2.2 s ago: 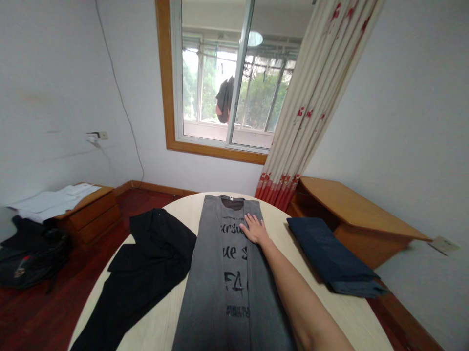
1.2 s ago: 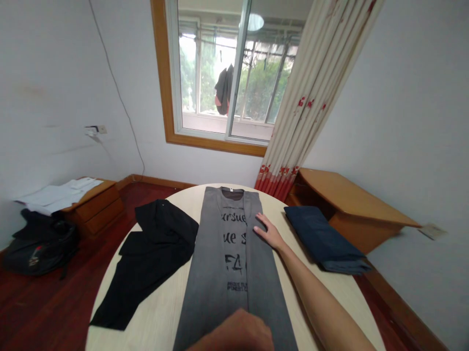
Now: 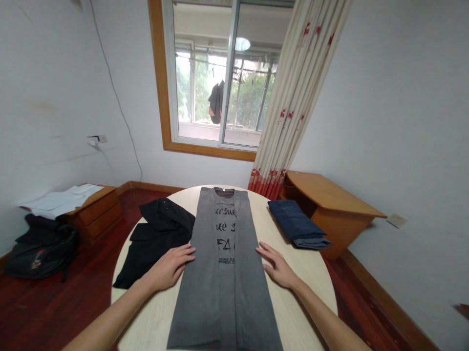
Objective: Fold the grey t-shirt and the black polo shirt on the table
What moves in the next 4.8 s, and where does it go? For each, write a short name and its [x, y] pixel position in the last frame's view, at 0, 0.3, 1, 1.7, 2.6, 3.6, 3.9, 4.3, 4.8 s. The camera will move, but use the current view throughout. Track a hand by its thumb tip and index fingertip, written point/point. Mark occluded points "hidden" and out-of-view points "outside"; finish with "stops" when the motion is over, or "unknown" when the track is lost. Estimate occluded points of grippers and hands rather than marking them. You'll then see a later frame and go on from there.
grey t-shirt: [225, 261] [225, 261] [225, 284] [224, 229] [228, 280] [228, 276] stops
left hand: [182, 264]/[194, 258] [185, 286]/[199, 271] [176, 333]/[190, 340] [199, 240]/[195, 228] [199, 243]/[194, 235] [214, 234]/[215, 222] [212, 241]/[208, 229] [223, 237]/[220, 225] [215, 245]/[213, 233]
right hand: [261, 263]/[256, 248] [258, 271]/[253, 263] [287, 332]/[281, 332] [253, 239]/[256, 235] [263, 250]/[263, 246] [242, 235]/[242, 223] [241, 240]/[246, 229] [231, 237]/[235, 226] [247, 238]/[250, 229]

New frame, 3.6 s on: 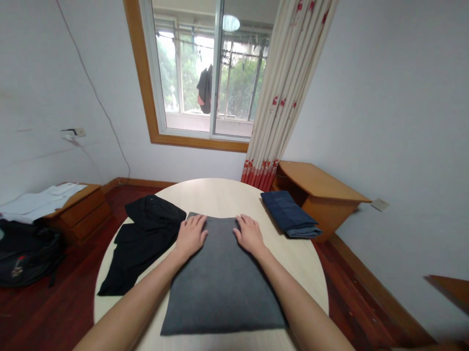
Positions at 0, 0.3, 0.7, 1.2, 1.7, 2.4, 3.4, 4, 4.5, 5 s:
grey t-shirt: [222, 273] [222, 272] [222, 272] [222, 272] [222, 272] [224, 267] [222, 247] [221, 255] stops
left hand: [206, 231]/[207, 218] [204, 238]/[200, 225] [215, 233]/[212, 221] [207, 242]/[205, 229] [184, 294]/[193, 274] [173, 292]/[186, 291] [182, 252]/[179, 248] [187, 229]/[180, 240] [180, 237]/[176, 243] [211, 252]/[208, 237]
right hand: [234, 230]/[235, 217] [234, 234]/[239, 223] [224, 232]/[228, 221] [240, 233]/[243, 223] [258, 277]/[253, 260] [276, 292]/[264, 287] [259, 247]/[260, 239] [251, 232]/[255, 238] [251, 234]/[256, 236] [222, 248]/[222, 234]

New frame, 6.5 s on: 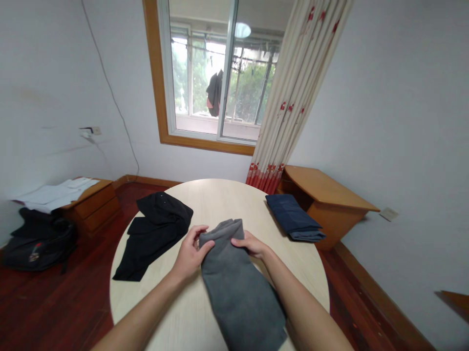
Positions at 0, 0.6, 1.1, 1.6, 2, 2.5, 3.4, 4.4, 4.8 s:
grey t-shirt: [238, 283] [310, 224] [291, 214] [297, 217] stops
black polo shirt: [152, 231] [152, 231] [152, 231] [152, 229] [176, 227] [219, 240] [229, 272] [219, 260] [213, 262]
left hand: [214, 241]/[208, 228] [304, 254]/[299, 242] [297, 245]/[288, 240] [183, 224]/[172, 211] [205, 236]/[198, 225] [225, 262]/[226, 238] [224, 251]/[219, 253] [176, 223]/[176, 231] [166, 219]/[163, 221]
right hand: [233, 243]/[225, 235] [315, 186]/[316, 181] [287, 210]/[292, 209] [239, 248]/[239, 238] [239, 237]/[239, 230] [244, 234]/[245, 225] [245, 243]/[244, 230] [261, 234]/[262, 230] [267, 236]/[268, 231]

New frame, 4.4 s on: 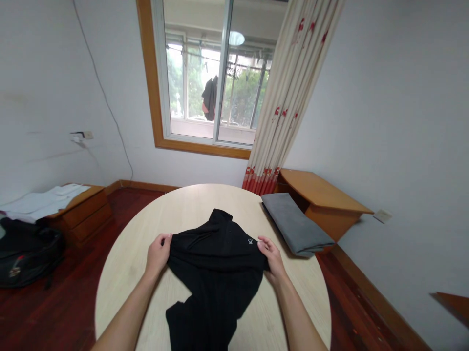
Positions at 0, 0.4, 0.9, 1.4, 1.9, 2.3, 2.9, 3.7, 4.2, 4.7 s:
black polo shirt: [215, 273] [209, 275] [204, 282] [207, 273] [209, 279] [206, 293] [207, 297] [208, 293] [215, 246] [210, 269]
left hand: [169, 233]/[170, 241] [158, 230]/[155, 232] [188, 249]/[188, 247] [145, 230]/[142, 230] [189, 244]/[184, 231] [196, 265]/[205, 271] [202, 276]/[205, 255] [185, 265]/[197, 254] [186, 185]/[190, 175] [200, 250]/[195, 234]
right hand: [258, 243]/[259, 238] [265, 244]/[265, 239] [244, 261]/[240, 243] [268, 247]/[268, 240] [251, 250]/[249, 237] [253, 242]/[254, 243] [234, 254]/[225, 246] [258, 244]/[254, 245] [248, 189]/[250, 180] [225, 247]/[234, 233]

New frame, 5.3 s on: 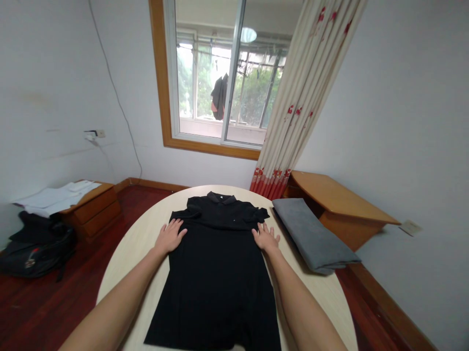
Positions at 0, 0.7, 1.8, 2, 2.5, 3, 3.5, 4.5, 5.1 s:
black polo shirt: [218, 266] [218, 272] [224, 311] [223, 318] [221, 313] [222, 324] [223, 312] stops
left hand: [186, 230]/[184, 222] [178, 302]/[181, 288] outside [173, 322]/[181, 315] outside outside [213, 308]/[214, 281] [185, 303]/[185, 274] [213, 270]/[209, 251]
right hand: [253, 229]/[259, 224] [258, 295]/[256, 279] outside/[320, 340] [278, 317]/[274, 292] outside outside [240, 290]/[239, 270] [280, 303]/[279, 285] [237, 264]/[242, 249]

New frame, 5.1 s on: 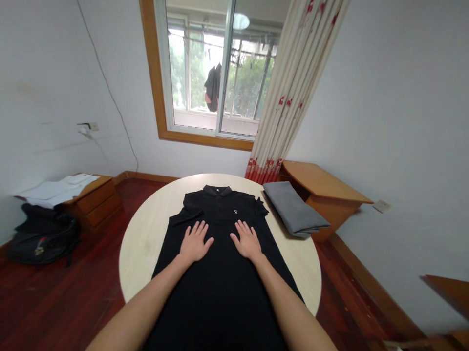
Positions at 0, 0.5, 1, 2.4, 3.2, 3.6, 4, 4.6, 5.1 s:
black polo shirt: [221, 266] [220, 255] [217, 250] [212, 248] [212, 248] [212, 234] [213, 239] [213, 235] [213, 235]
left hand: [212, 237]/[208, 225] [196, 217]/[197, 209] [185, 209]/[174, 212] [206, 241]/[205, 229] [201, 222]/[198, 216] [201, 222]/[201, 215] [201, 222]/[202, 215] [202, 222]/[202, 215] [206, 204]/[203, 198]
right hand: [232, 233]/[236, 223] [251, 228]/[256, 220] [251, 228]/[257, 220] [227, 233]/[229, 225] [249, 215]/[251, 209] [255, 206]/[255, 207] [252, 209]/[258, 210] [248, 199]/[257, 198] [223, 203]/[227, 198]

